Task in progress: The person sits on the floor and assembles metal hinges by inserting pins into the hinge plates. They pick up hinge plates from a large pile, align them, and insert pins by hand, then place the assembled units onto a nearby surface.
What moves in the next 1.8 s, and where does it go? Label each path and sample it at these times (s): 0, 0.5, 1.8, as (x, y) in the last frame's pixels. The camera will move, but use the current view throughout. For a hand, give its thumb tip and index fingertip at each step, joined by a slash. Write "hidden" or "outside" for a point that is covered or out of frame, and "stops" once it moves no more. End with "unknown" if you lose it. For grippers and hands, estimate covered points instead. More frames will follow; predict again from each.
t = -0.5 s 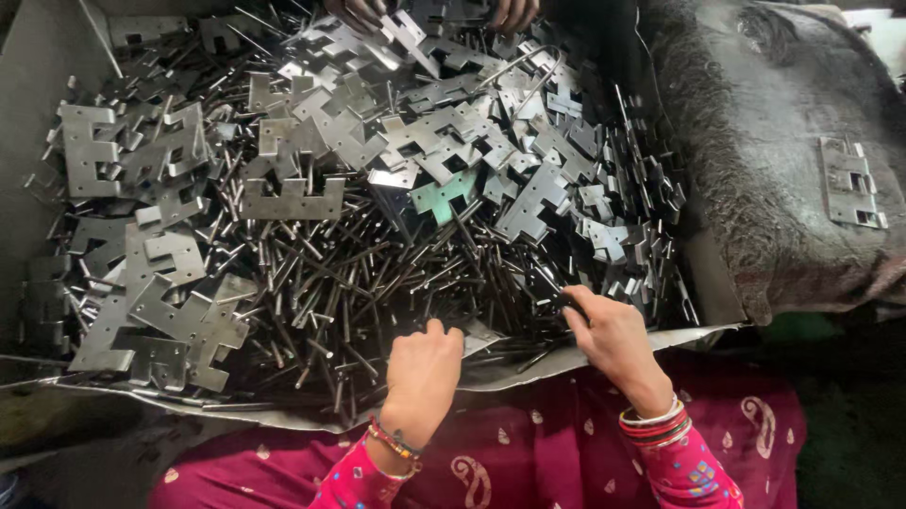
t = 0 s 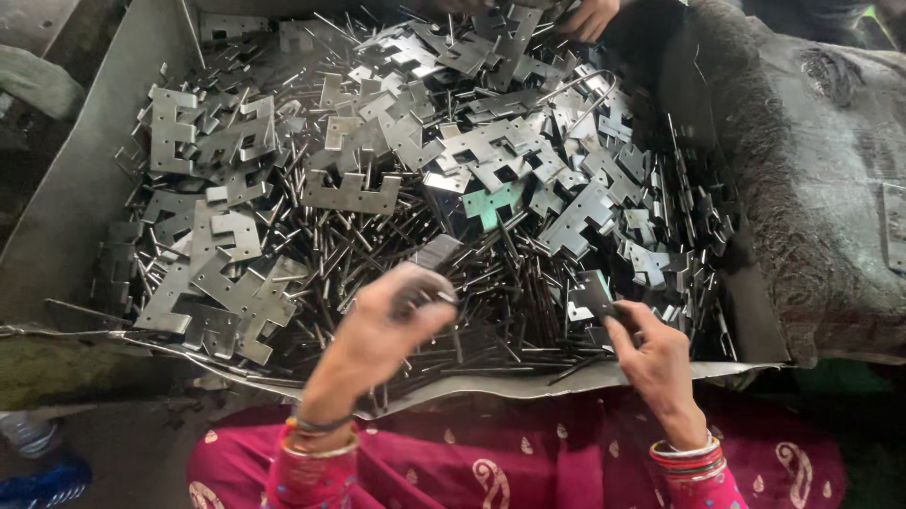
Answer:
notched steel hinge plate: (422, 274) (320, 274) (492, 350)
steel hinge plate with two bent tabs: (595, 301) (557, 303) (581, 326)
left hand: (445, 308)/(443, 294) (311, 249)/(334, 243) (483, 353)/(487, 348)
right hand: (608, 322)/(614, 303) (571, 314)/(573, 293) (589, 333)/(592, 318)

